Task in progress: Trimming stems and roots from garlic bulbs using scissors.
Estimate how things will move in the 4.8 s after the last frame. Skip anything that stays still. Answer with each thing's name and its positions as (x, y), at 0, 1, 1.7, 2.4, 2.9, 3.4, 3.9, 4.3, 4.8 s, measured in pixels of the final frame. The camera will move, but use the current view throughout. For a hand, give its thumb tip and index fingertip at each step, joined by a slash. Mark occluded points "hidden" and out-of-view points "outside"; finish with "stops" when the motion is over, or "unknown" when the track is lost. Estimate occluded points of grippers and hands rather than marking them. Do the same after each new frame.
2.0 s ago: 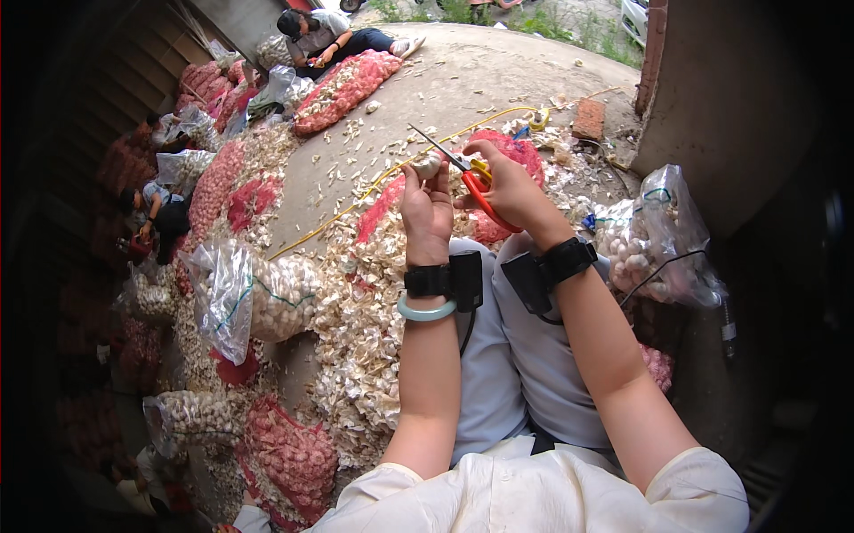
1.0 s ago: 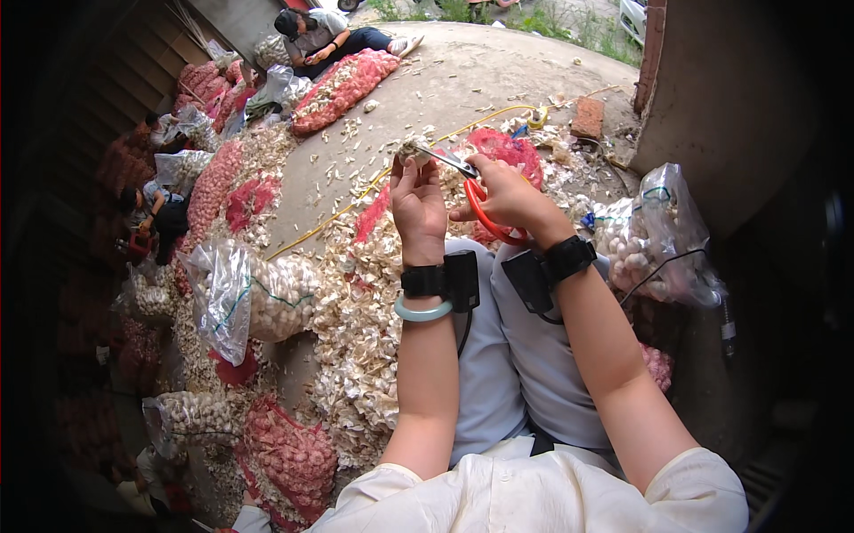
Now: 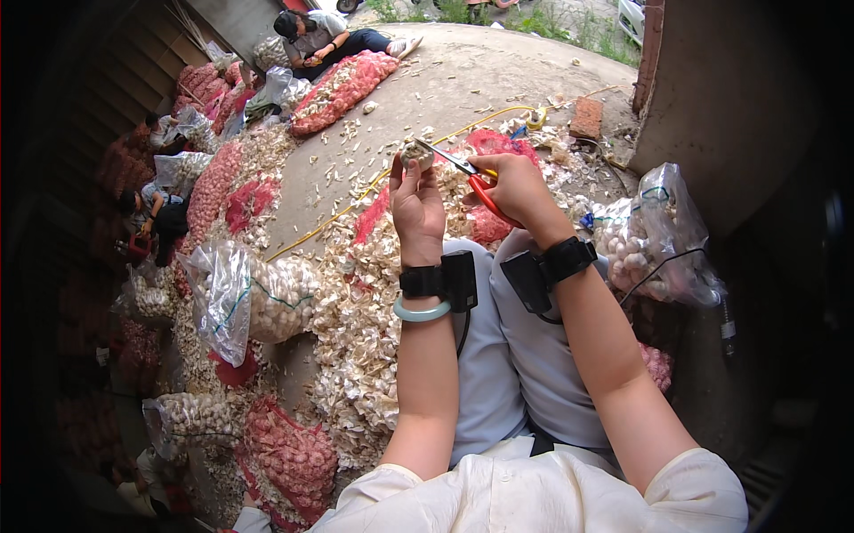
red and yellow handled scissors: (472, 172) (474, 172) (476, 167) (473, 167) (472, 171) (468, 161) (469, 177) (468, 172) (499, 153)
white garlic bulb: (416, 156) (423, 154) (423, 156) (427, 160) (424, 164) (421, 161) (414, 171) (417, 168) (448, 172)
left hand: (409, 163)/(401, 153) (408, 161)/(406, 153) (401, 162)/(407, 157) (398, 159)/(414, 154) (395, 161)/(410, 158) (392, 163)/(409, 162) (383, 167)/(403, 164) (391, 164)/(410, 162) (417, 159)/(449, 155)
right hand: (468, 200)/(474, 162) (469, 211)/(476, 158) (468, 192)/(477, 161) (468, 203)/(470, 153) (473, 193)/(470, 156) (460, 196)/(463, 146) (483, 190)/(469, 167) (472, 195)/(474, 161) (477, 166)/(486, 155)

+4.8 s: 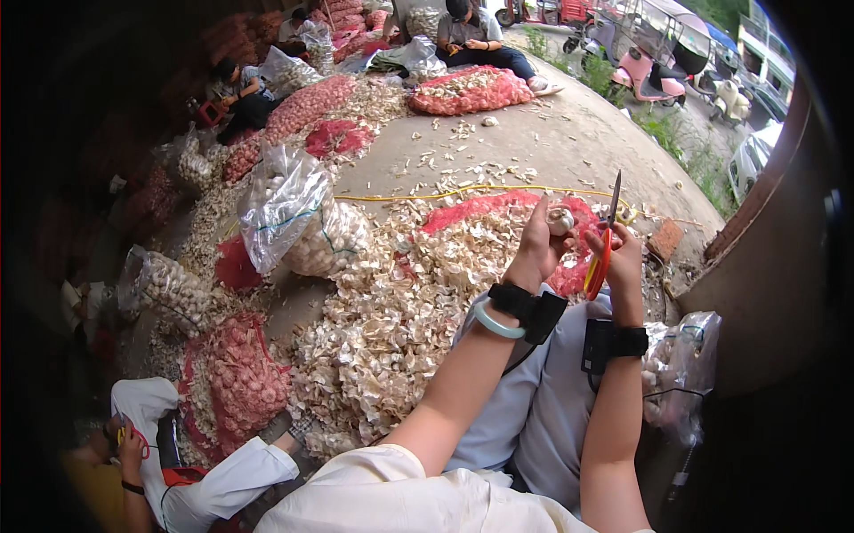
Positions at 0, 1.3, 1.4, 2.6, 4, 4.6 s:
red and yellow handled scissors: (608, 231) (587, 222) (589, 222) (722, 348) hidden hidden
left hand: (543, 196)/(569, 208) (570, 197)/(585, 205) (571, 197)/(585, 204) (590, 214)/(595, 223) (389, 453)/(384, 451) (386, 444)/(380, 438)
right hand: (588, 231)/(596, 226) (569, 240)/(590, 225) (569, 241)/(590, 223) (714, 352)/(729, 346) (612, 441)/(617, 436) (619, 462)/(624, 458)

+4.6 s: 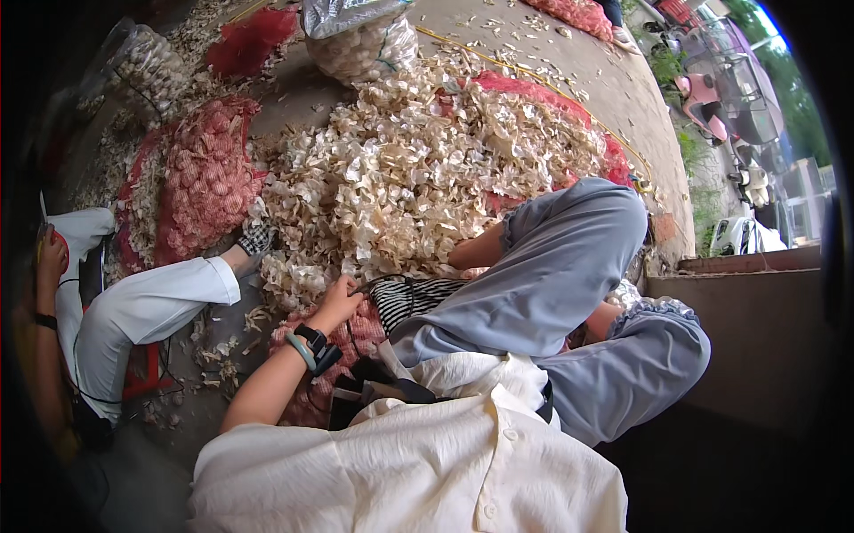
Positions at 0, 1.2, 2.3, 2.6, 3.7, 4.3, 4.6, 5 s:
red and yellow handled scissors: hidden hidden (573, 413) (567, 425) (583, 411) (723, 397) (773, 275) (702, 175)
white garlic bulb: hidden hidden hidden hidden hidden (371, 147) (355, 147) (357, 109)
left hand: (358, 294)/(350, 285) (419, 205)/(424, 192) (420, 206)/(425, 199) (434, 209)/(430, 201) (379, 171)/(383, 176) (383, 131)/(383, 143) (365, 127)/(363, 125) (361, 85)/(358, 91)
right hand: (568, 387)/(572, 385) (564, 417)/(566, 416) (564, 413)/(577, 413) (563, 416)/(576, 413) (577, 409)/(588, 406) (714, 391)/(730, 389) (758, 275)/(776, 259) (692, 183)/(699, 169)

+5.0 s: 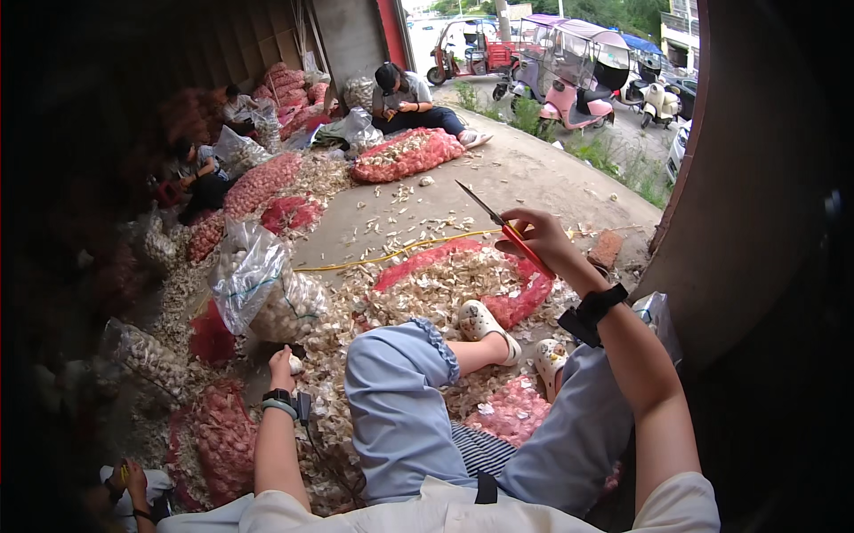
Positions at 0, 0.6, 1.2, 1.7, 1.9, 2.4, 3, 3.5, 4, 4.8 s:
red and yellow handled scissors: (506, 227) (511, 245) (476, 267) (479, 298) (480, 299) (475, 301) (477, 302) (474, 296) (472, 300) (456, 259)
white garlic bulb: (295, 364) (356, 298) (416, 300) (424, 305) (429, 304) (431, 298) (430, 299) (425, 298) (422, 297) (316, 334)
left hand: (287, 347)/(288, 351) (361, 288)/(361, 283) (423, 304)/(413, 288) (427, 309)/(424, 291) (433, 309)/(432, 290) (438, 303)/(430, 286) (434, 302)/(424, 288) (425, 299)/(418, 286) (423, 300)/(419, 289) (302, 330)/(317, 321)
right hand: (499, 246)/(503, 224) (510, 262)/(515, 241) (476, 292)/(476, 262) (494, 308)/(477, 276) (490, 315)/(479, 279) (476, 324)/(484, 287) (469, 315)/(492, 302) (468, 325)/(483, 284) (471, 334)/(480, 291) (449, 279)/(467, 257)

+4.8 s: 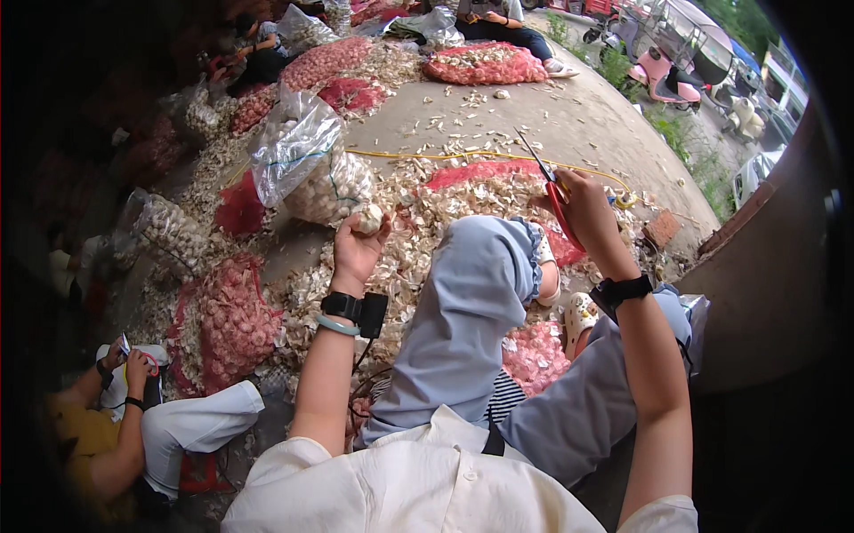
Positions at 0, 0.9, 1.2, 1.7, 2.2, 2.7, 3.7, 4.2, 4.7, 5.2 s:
red and yellow handled scissors: (550, 181) (531, 174) (526, 173) (521, 180) (520, 182) (520, 185) (513, 194) (520, 194) (555, 173) (570, 170)
white garlic bulb: (367, 219) (361, 258) (353, 257) (364, 274) (364, 264) (354, 267) (364, 280) (373, 276) (360, 265) (349, 273)
left hand: (353, 212)/(371, 205) (345, 229)/(358, 235) (335, 235)/(358, 235) (344, 245)/(356, 256) (356, 255)/(370, 252) (346, 255)/(354, 248) (358, 274)/(359, 262) (365, 264)/(371, 258) (351, 268)/(362, 261) (324, 269)/(354, 260)
right hand: (537, 199)/(561, 183) (516, 188)/(540, 180) (515, 190)/(540, 183) (509, 196)/(531, 184) (509, 196)/(535, 194) (508, 200)/(533, 191) (503, 210)/(529, 198) (511, 207)/(535, 195) (540, 185)/(561, 173) (555, 183)/(574, 170)

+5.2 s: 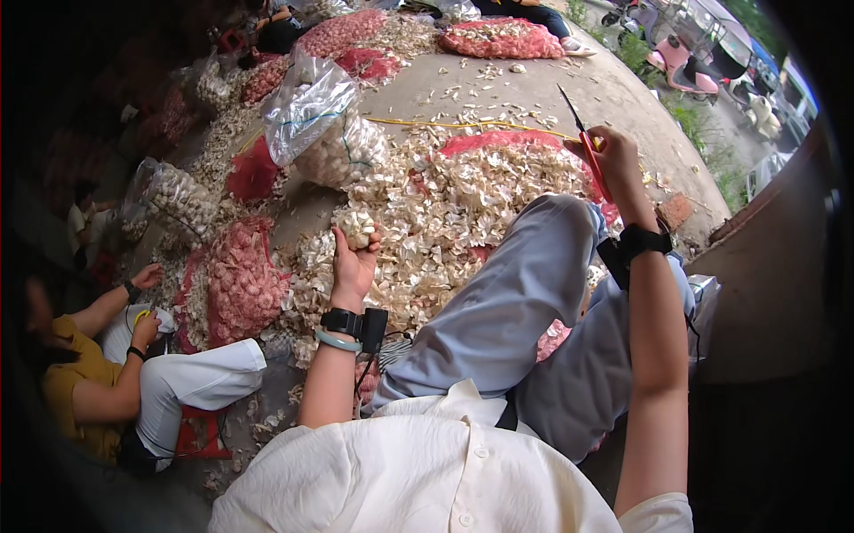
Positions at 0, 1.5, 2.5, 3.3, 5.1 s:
red and yellow handled scissors: (583, 133) (590, 135) (584, 161) (569, 162) (580, 156)
white garlic bulb: (358, 231) (372, 252) (390, 252) (388, 258) (400, 245)
left hand: (333, 225)/(363, 218) (354, 231)/(363, 233) (389, 239)/(390, 235) (375, 232)/(384, 234) (392, 237)/(395, 229)
right hand: (567, 144)/(587, 134) (579, 146)/(597, 138) (579, 172)/(592, 165) (569, 167)/(579, 166) (580, 168)/(587, 154)

